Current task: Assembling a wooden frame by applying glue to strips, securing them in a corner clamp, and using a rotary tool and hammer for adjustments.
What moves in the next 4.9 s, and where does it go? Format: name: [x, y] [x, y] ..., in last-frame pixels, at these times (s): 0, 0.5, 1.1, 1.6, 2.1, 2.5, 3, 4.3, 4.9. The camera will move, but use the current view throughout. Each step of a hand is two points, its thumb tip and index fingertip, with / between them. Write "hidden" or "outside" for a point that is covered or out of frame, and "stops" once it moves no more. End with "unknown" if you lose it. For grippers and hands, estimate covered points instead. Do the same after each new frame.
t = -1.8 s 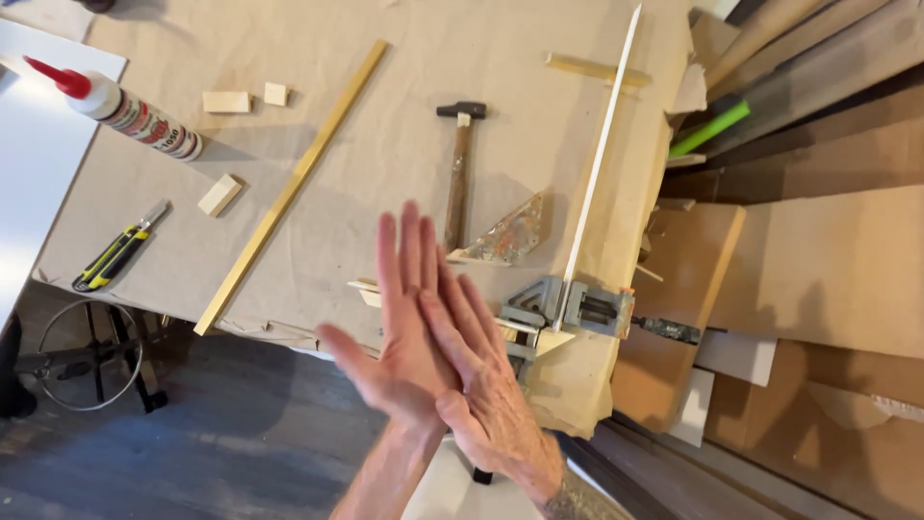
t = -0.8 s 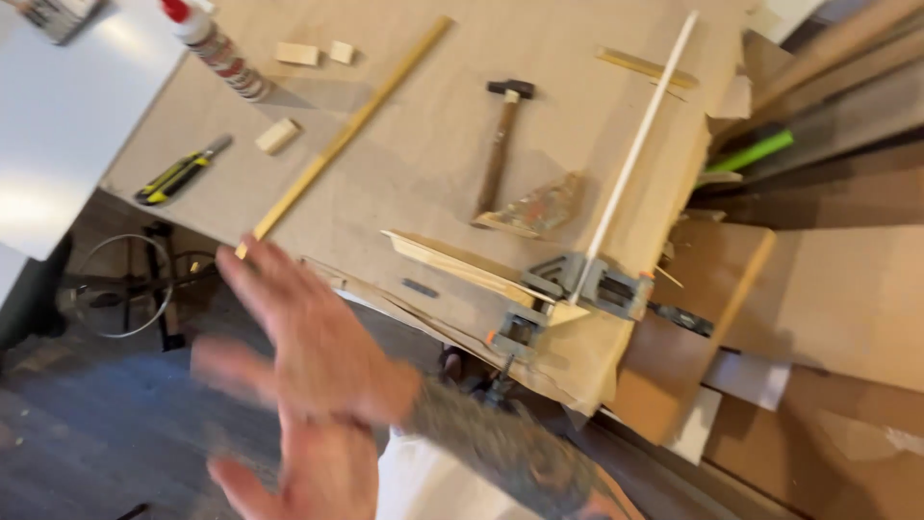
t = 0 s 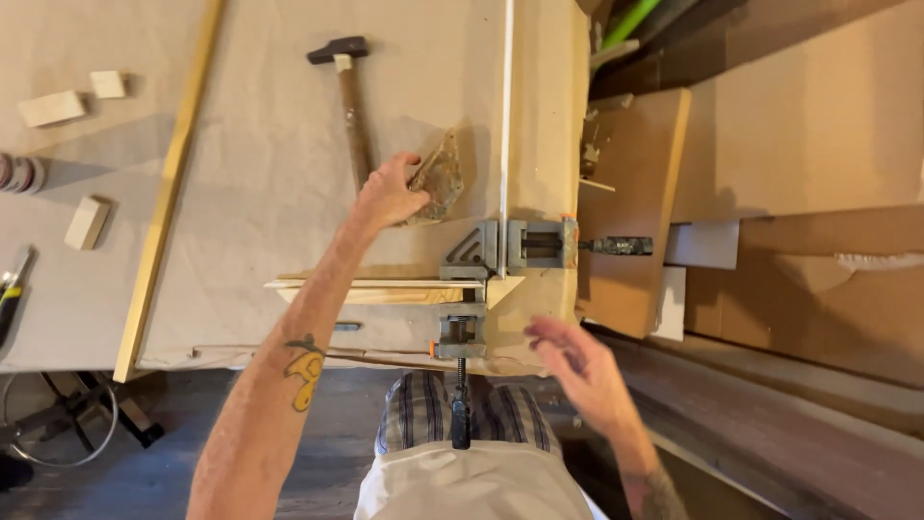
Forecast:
paint-stained triangular metal plate: [436, 185] [473, 239] [474, 247] [468, 251] [468, 251] [471, 248] stops
short thin wooden strip: [378, 283] [378, 283] [378, 283] [378, 283] [360, 283] [371, 278] stops
thick mitred wooden piece: [397, 295] [397, 295] [397, 295] [397, 295] [432, 296] [411, 290] stops
left hand: [423, 199]/[416, 160] [454, 248]/[458, 202] [458, 249]/[465, 216] [423, 276]/[425, 235] [388, 312]/[432, 298] [431, 304]/[445, 296] [445, 289]/[439, 304] stops
right hand: [542, 346]/[527, 323] [526, 174]/[540, 142] [507, 176]/[530, 137] [528, 181]/[539, 147] [522, 378]/[521, 355] [438, 435]/[469, 418] [447, 429]/[459, 419] [451, 420]/[451, 411] [455, 416]/[428, 425]

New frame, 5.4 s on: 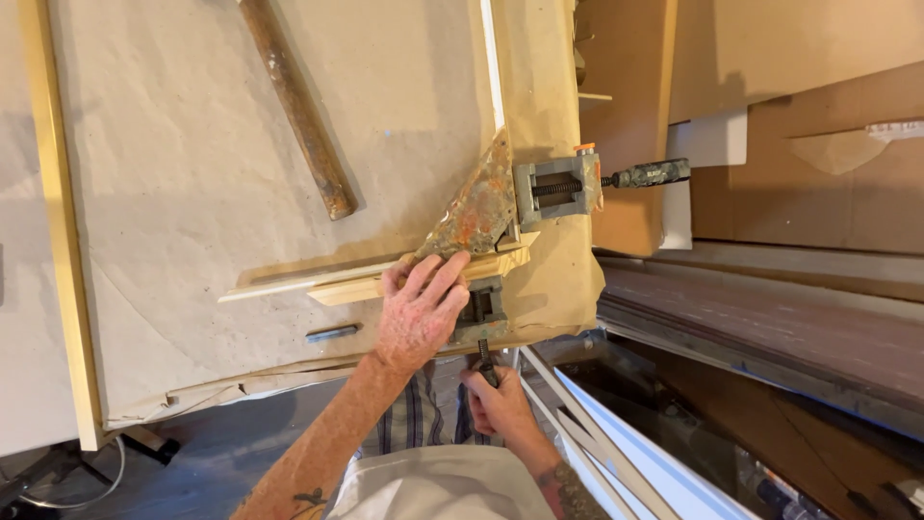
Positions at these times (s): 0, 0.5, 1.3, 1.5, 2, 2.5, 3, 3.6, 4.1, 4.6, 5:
paint-stained triangular metal plate: [481, 211] [486, 197] [481, 189] [482, 184] [489, 184] stops
short thin wooden strip: [361, 273] [366, 271] [375, 265] [382, 264] [381, 260] [384, 259] [383, 259] [383, 262] [379, 265] [375, 267] [373, 272]
thick mitred wooden piece: [422, 279] [404, 284] [395, 281] [399, 280] [401, 275] [406, 273] [409, 272] [409, 273] [405, 278] [398, 280] [400, 284]
black clamp screw handle: [489, 381] [493, 401] stops
black clamp screw handle: [653, 175] [653, 175] [653, 175] [653, 175] [651, 174] [655, 173] [653, 172] [653, 172] [649, 173] [629, 174] [628, 178]
left hand: [451, 277]/[456, 295] [503, 288]/[516, 249] [507, 286]/[515, 239] [506, 290]/[516, 240] [508, 266]/[520, 241] stops
right hand: [461, 373]/[486, 397] [533, 132]/[546, 127] [497, 65]/[508, 46] [513, 73]/[517, 58] [664, 183]/[657, 164] [668, 180]/[662, 155] [661, 157]/[654, 167] [667, 164]/[648, 182] [652, 173]/[635, 176] [611, 194]/[635, 179] [623, 185]/[638, 182]

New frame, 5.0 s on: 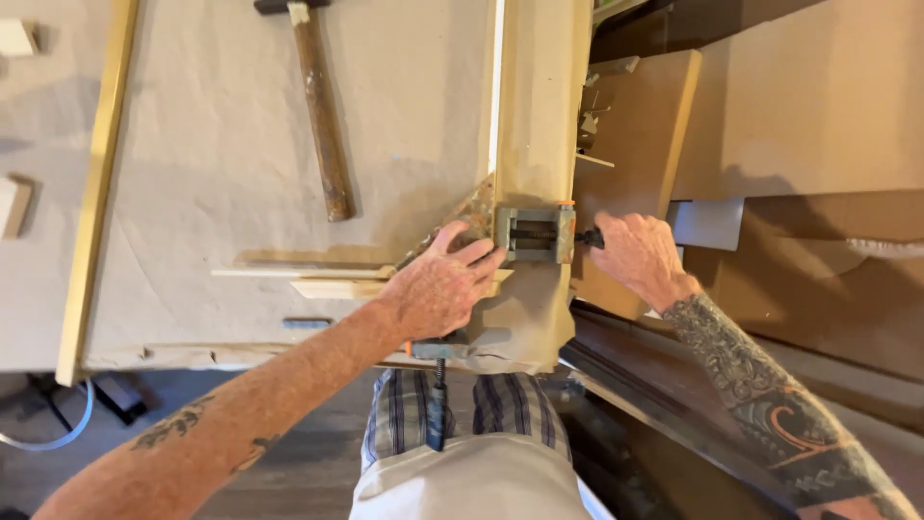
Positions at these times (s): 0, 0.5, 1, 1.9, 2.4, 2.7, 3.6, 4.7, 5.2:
paint-stained triangular metal plate: [472, 214] [470, 201] [476, 191] [452, 240] stops
short thin wooden strip: [346, 273] [305, 268] [287, 272] [246, 280] [361, 277] [363, 277] [364, 279] [363, 280] [374, 279]
thick mitred wooden piece: [368, 289] [487, 281] [476, 287] [475, 287] [398, 295] stops
black clamp screw handle: [436, 419] [436, 419] [424, 399] hidden hidden hidden [447, 415] hidden hidden
left hand: [469, 296]/[485, 275] [468, 302]/[457, 273] [455, 298]/[462, 264] [449, 283]/[475, 260] [342, 279]/[361, 277] [343, 281]/[360, 280] [343, 280]/[361, 279] [347, 281]/[369, 276] [367, 281]/[390, 269]
right hand: [598, 244]/[612, 243] [510, 381]/[498, 381] [423, 379]/[412, 412] [402, 325]/[473, 299] [412, 309]/[468, 288] [413, 307]/[464, 289] [438, 430]/[469, 407] [417, 312]/[462, 291] [420, 312]/[463, 290]

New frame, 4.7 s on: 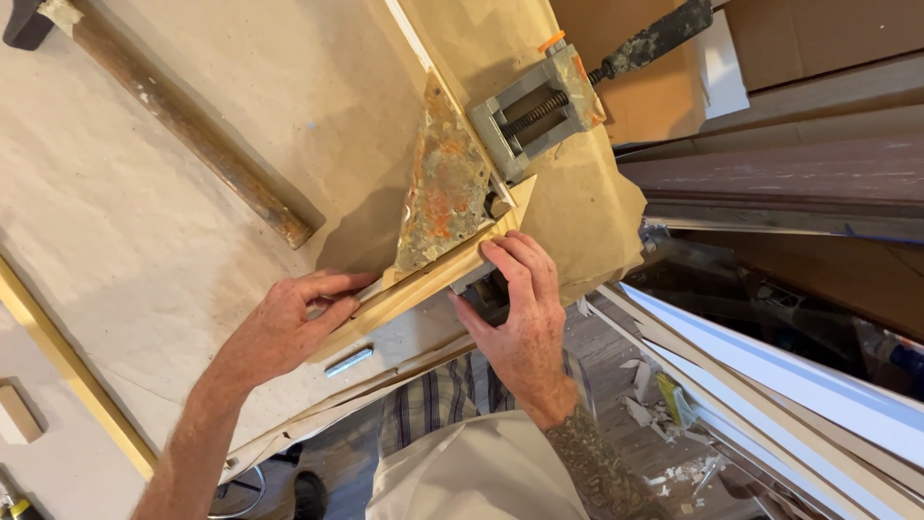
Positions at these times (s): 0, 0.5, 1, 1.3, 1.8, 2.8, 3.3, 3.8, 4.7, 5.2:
left hand: [356, 299]/[378, 277] [376, 288]/[394, 258] [370, 296]/[386, 266] stops
right hand: [451, 292]/[485, 242] [454, 290]/[487, 241] [454, 289]/[488, 242] [456, 289]/[490, 242] [461, 292]/[491, 243] [505, 206]/[528, 185] [566, 195]/[572, 174] [533, 191]/[544, 186] [526, 198]/[525, 195] [516, 202]/[526, 193]

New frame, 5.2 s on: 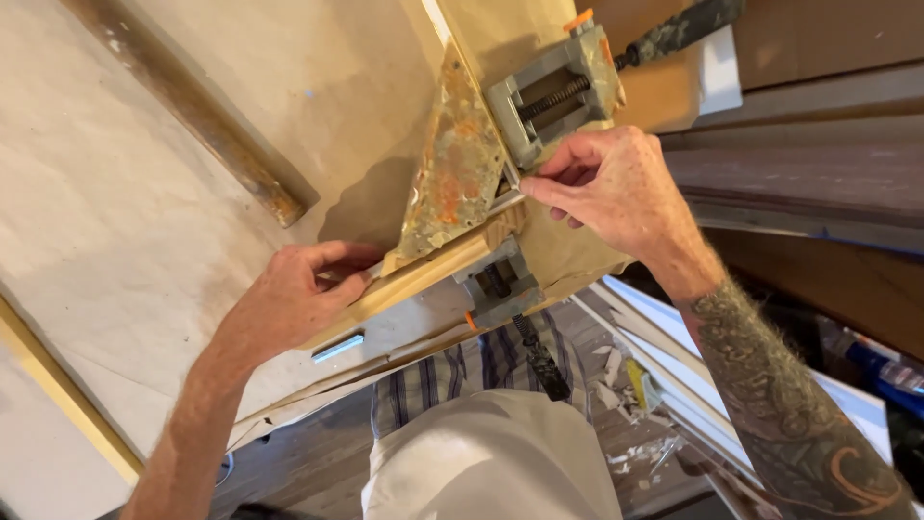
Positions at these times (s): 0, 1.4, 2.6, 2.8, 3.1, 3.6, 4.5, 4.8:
paint-stained triangular metal plate: [453, 166] [453, 166] [457, 128] [455, 129] [449, 130] [441, 124] [460, 115] [461, 117]
short thin wooden strip: [380, 269] [378, 271] [345, 323] [352, 318] [374, 306] [376, 301] [396, 306] [391, 312]
thick mitred wooden piece: [424, 273] [416, 271] [499, 235] [506, 226] [507, 227] [502, 227] [513, 226] [512, 230]
left hand: [366, 279]/[384, 254] [375, 276]/[387, 248] [500, 257]/[522, 202] [498, 255]/[526, 200] [495, 258]/[523, 202] [480, 262]/[517, 201] [493, 246]/[533, 196] [495, 245]/[529, 198]
right hand: [527, 195]/[537, 185] [523, 192]/[535, 189] [535, 194]/[541, 199] [569, 192]/[566, 197] [568, 240]/[549, 236] [560, 248]/[549, 235] [547, 262]/[564, 193] [555, 274]/[563, 195]

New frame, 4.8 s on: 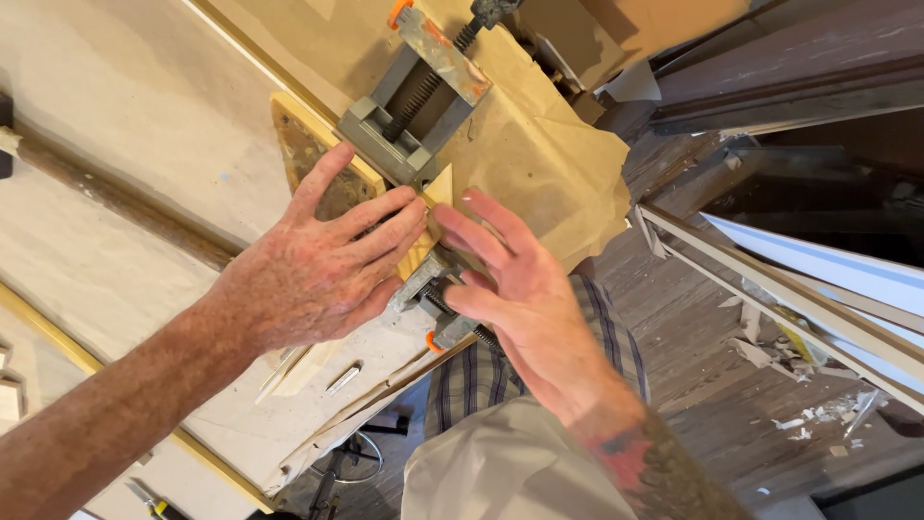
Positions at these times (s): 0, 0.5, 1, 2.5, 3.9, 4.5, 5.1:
paint-stained triangular metal plate: [318, 163] [312, 168] [309, 166] [309, 168] [295, 143] [334, 208] [334, 208]
short thin wooden strip: [279, 376] [276, 378] [274, 375] [265, 379] hidden [336, 313] [336, 313]
thick mitred wooden piece: [413, 256] [408, 261] [406, 260] [408, 252] [360, 310] stops
black clamp screw handle: [537, 380] [537, 380] [529, 378] [505, 368] [507, 356] [532, 382] [532, 382]
left hand: [403, 274]/[421, 218] [400, 279]/[416, 220] [397, 281]/[414, 219] [394, 282]/[404, 231] [427, 213]/[392, 223] [521, 395]/[504, 389] [531, 403]/[534, 377]
right hand: [446, 300]/[464, 200] [632, 323]/[588, 355] [519, 400]/[533, 363] [480, 374]/[499, 361] [469, 364]/[523, 384] [449, 280]/[453, 178] [494, 319]/[491, 222]

